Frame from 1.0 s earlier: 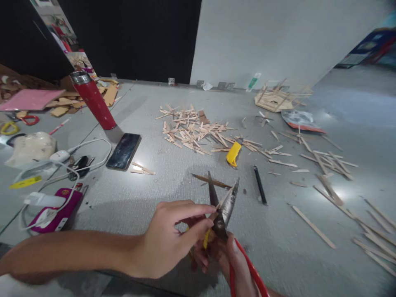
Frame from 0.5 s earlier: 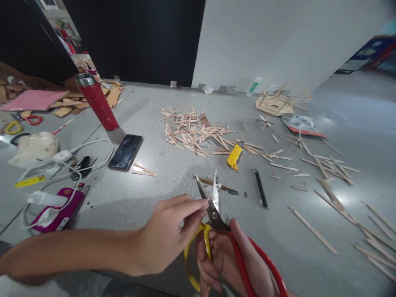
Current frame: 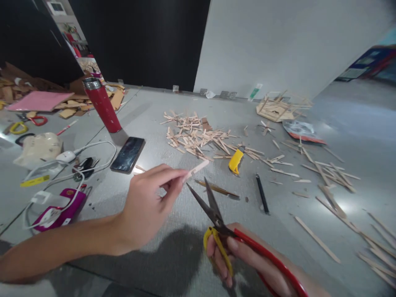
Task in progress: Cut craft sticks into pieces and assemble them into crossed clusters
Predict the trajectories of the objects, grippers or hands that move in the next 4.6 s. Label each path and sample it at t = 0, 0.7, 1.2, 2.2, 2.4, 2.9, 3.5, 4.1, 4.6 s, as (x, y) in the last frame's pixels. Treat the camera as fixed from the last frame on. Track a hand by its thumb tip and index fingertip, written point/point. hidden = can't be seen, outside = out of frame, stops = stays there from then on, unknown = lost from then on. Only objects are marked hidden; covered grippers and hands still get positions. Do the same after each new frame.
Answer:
scissors with red and yellow handles: (223, 232) (209, 218) stops
wooden craft stick: (197, 168) (205, 185) (203, 197) (200, 205) (201, 204) (199, 205) (191, 194) (187, 197) (187, 194)
left hand: (181, 177)/(191, 178) (182, 193)/(193, 195) (185, 207)/(198, 208) (188, 207)/(201, 209) (186, 206)/(199, 211) (186, 203)/(198, 210) (197, 200)/(197, 198) (194, 205)/(196, 211) (198, 201)/(193, 209)
right hand: (224, 234)/(210, 258) (222, 208)/(217, 207) (204, 198)/(206, 194) (208, 204)/(204, 211) (212, 203)/(203, 211) (211, 203)/(205, 213) (203, 200)/(207, 222) (198, 204)/(200, 225) (194, 204)/(197, 223)

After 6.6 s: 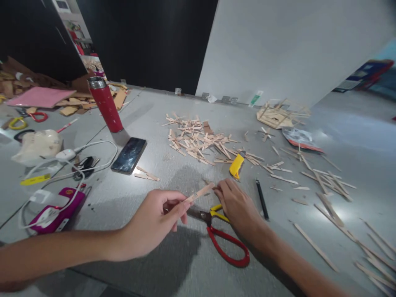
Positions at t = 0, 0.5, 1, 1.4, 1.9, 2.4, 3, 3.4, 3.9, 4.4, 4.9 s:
scissors with red and yellow handles: (211, 220) (242, 174) stops
wooden craft stick: (198, 195) (190, 199) (185, 204) stops
slim gold craft knife: (210, 184) (221, 184) (190, 209) (188, 210) (189, 210) (194, 215) hidden hidden hidden hidden hidden
flat black strip: (262, 200) (282, 198) (273, 196) stops
left hand: (194, 200)/(188, 220) (180, 199)/(177, 214) (179, 202)/(173, 218) (179, 201)/(172, 219) (179, 202)/(170, 219) (181, 205)/(180, 212) (181, 204)/(177, 212) stops
right hand: (219, 189)/(217, 195) (224, 186)/(219, 185) (209, 216)/(192, 204) (207, 216)/(191, 206) (206, 218)/(192, 205) (205, 218)/(193, 203) (204, 219)/(190, 207) stops

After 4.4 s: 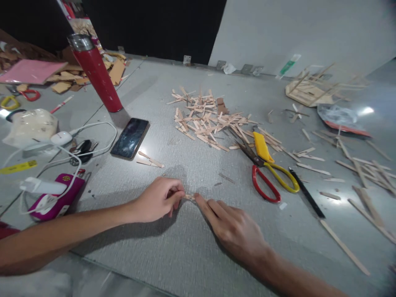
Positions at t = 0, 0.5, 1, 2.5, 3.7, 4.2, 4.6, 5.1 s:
wooden craft stick: (189, 197) (190, 197) (189, 198) (191, 197) (192, 195) (192, 196) (193, 196) (198, 193)
left hand: (186, 193)/(179, 204) (185, 193)/(182, 204) (187, 192)/(180, 205) (186, 191)/(179, 204) (186, 191)/(179, 203) (186, 191)/(179, 203) (187, 192)/(180, 204) (188, 192)/(191, 196)
right hand: (212, 210)/(196, 196) (213, 210)/(196, 195) (213, 210)/(195, 197) (212, 213)/(199, 195) (212, 214)/(199, 195) (211, 212)/(198, 194) (210, 211)/(196, 194) (217, 201)/(215, 185)

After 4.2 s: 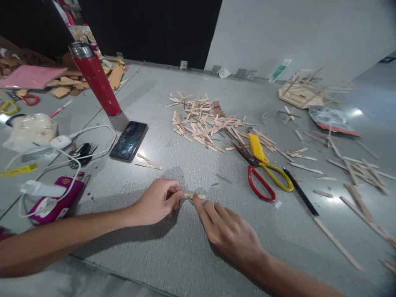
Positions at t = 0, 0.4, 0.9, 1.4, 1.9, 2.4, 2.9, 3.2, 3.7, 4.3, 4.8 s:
wooden craft stick: (191, 196) (191, 196) (196, 193) (200, 205) (199, 192) (198, 186) (196, 187) (195, 184) (196, 185) (193, 181) (194, 181)
slim gold craft knife: hidden hidden (225, 205) (230, 209) (229, 198) (208, 203) (201, 203) (215, 229) (194, 199) (217, 224) (199, 201)
left hand: (184, 192)/(178, 204) (185, 193)/(178, 205) (186, 192)/(189, 196) (193, 207)/(199, 205) (197, 198)/(191, 203) (189, 197)/(192, 209) (190, 197)/(188, 211) (190, 196)/(187, 208) (189, 197)/(188, 208) (187, 194)/(186, 204) (192, 191)/(188, 207)
right hand: (208, 212)/(196, 195) (208, 211)/(194, 194) (214, 200)/(212, 186) (216, 206)/(211, 206) (222, 198)/(213, 188) (208, 206)/(195, 196) (195, 203)/(191, 223) (196, 200)/(203, 230) (210, 218)/(188, 201) (196, 194)/(204, 226) (197, 202)/(194, 216)

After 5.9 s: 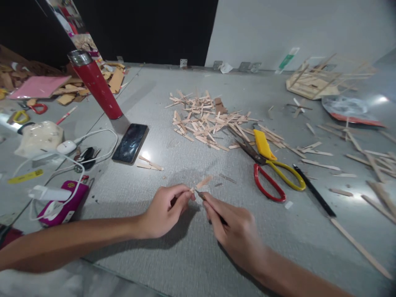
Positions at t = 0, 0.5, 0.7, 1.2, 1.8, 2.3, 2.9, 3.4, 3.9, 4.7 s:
wooden craft stick: (200, 185) (203, 191) (200, 192) (196, 199) (195, 203) (196, 202) (210, 205) (213, 210) (211, 211) (204, 211)
slim gold craft knife: (204, 199) (206, 205) (261, 221) (253, 208) (247, 200) (248, 198) (256, 205) (263, 210) (261, 215) (239, 214)
left hand: (191, 191)/(190, 207) (191, 196)/(187, 210) (191, 195)/(186, 212) (190, 196)/(183, 213) (187, 203)/(182, 216) (188, 202)/(182, 215) (201, 205)/(201, 220) (189, 223)/(202, 218) (194, 213)/(199, 214) (185, 211)/(192, 217)
right hand: (208, 205)/(196, 195) (226, 209)/(204, 197) (219, 208)/(205, 194) (210, 206)/(200, 201) (209, 209)/(200, 205) (209, 204)/(201, 200) (219, 193)/(227, 218) (217, 197)/(224, 223) (218, 199)/(225, 225) (206, 201)/(217, 226)

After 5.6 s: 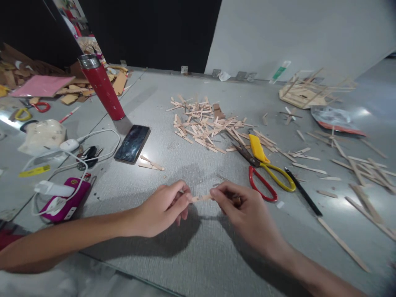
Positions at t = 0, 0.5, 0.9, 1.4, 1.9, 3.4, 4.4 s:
wooden craft stick: (200, 198) (192, 191) (195, 190) (195, 187) (196, 187) (196, 188) (194, 184)
slim gold craft knife: (234, 199) (218, 195) (208, 192) (202, 199) (196, 196) (241, 210) (192, 194)
left hand: (193, 194)/(188, 206) (186, 194)/(181, 205) (187, 190)/(182, 203) stops
right hand: (210, 189)/(213, 205) (211, 199)/(198, 194) (211, 198)/(201, 191) (204, 201)/(194, 194) (204, 206)/(190, 194) (210, 202)/(201, 194) (206, 201)/(194, 189)

